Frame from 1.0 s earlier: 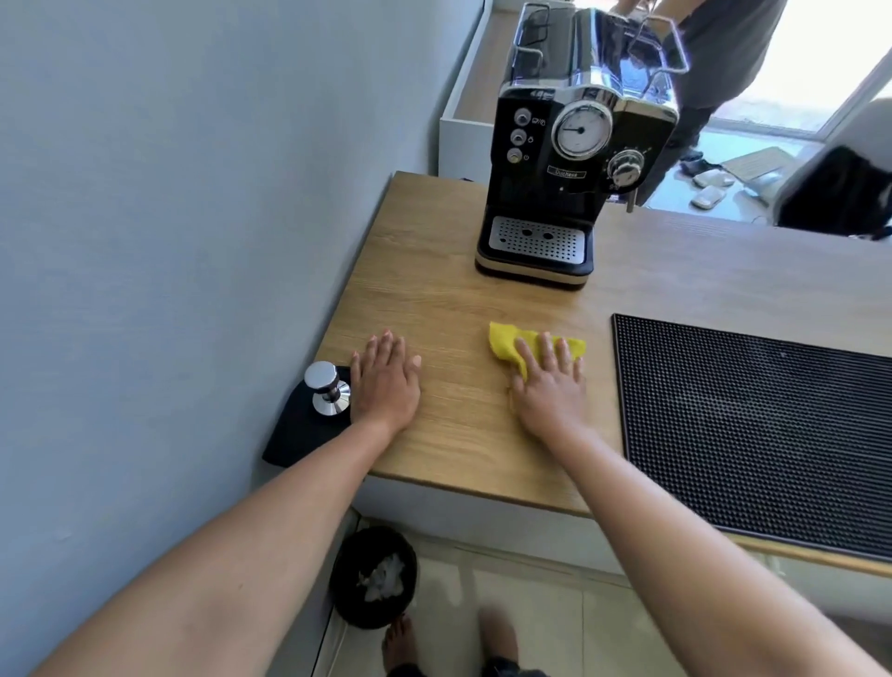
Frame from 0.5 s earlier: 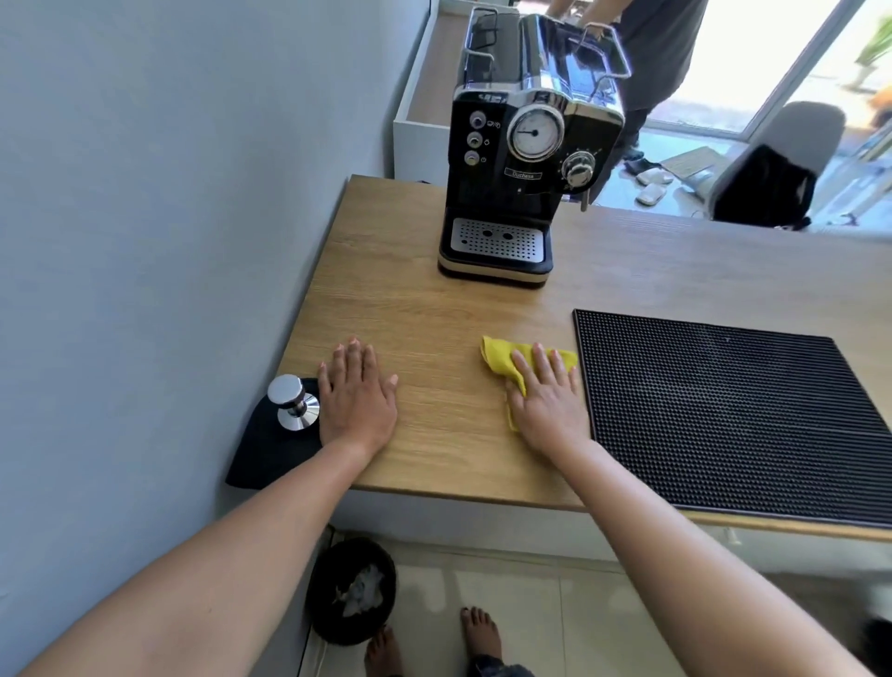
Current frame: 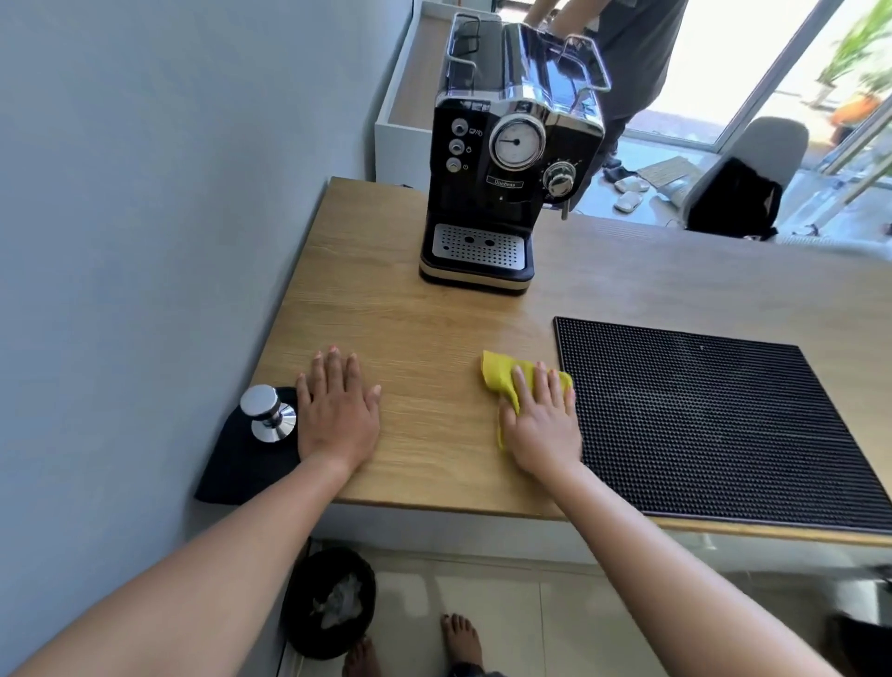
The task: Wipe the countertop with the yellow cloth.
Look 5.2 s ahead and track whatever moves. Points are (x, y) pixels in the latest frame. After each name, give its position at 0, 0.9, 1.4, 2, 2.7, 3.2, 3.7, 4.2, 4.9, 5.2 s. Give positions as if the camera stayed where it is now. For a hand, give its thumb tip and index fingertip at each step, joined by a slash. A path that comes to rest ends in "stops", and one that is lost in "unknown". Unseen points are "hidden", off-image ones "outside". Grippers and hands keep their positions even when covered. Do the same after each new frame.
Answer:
yellow cloth: (520, 381) (421, 356) (411, 325) (376, 346) (484, 346) (462, 387) (445, 416) (416, 380) (492, 477) (536, 440)
left hand: (374, 383)/(348, 352) (364, 385)/(348, 355) (363, 384)/(343, 356) (363, 388)/(343, 366) (364, 382)/(342, 346) (365, 384)/(342, 348) (363, 381)/(342, 345) (361, 381)/(344, 348) (414, 379)/(414, 361) (487, 376)/(519, 432)
right hand: (503, 399)/(518, 368) (419, 385)/(415, 346) (400, 350)/(405, 317) (375, 373)/(366, 339) (485, 366)/(474, 337) (473, 408)/(453, 375) (454, 450)/(432, 410) (409, 405)/(405, 365) (501, 456)/(493, 456) (583, 401)/(552, 406)

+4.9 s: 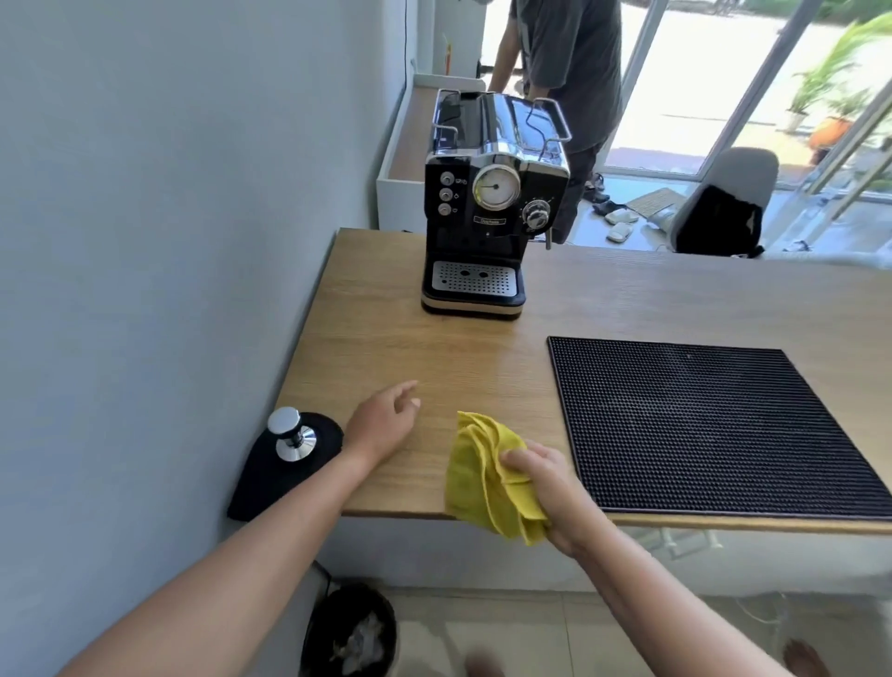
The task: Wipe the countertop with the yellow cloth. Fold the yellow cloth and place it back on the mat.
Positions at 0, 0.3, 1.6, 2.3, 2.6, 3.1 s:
yellow cloth: (492, 477) (529, 440) (662, 447) (668, 483) (633, 454) (634, 449)
left hand: (418, 396)/(418, 381) (481, 386)/(516, 437) (668, 428)/(679, 413) (638, 435)/(626, 436) (601, 409)/(590, 404) (605, 437)/(598, 419)
right hand: (499, 457)/(492, 459) (567, 401)/(540, 408) (727, 448)/(727, 436) (705, 426)/(688, 415) (662, 406)/(653, 392) (658, 432)/(681, 455)

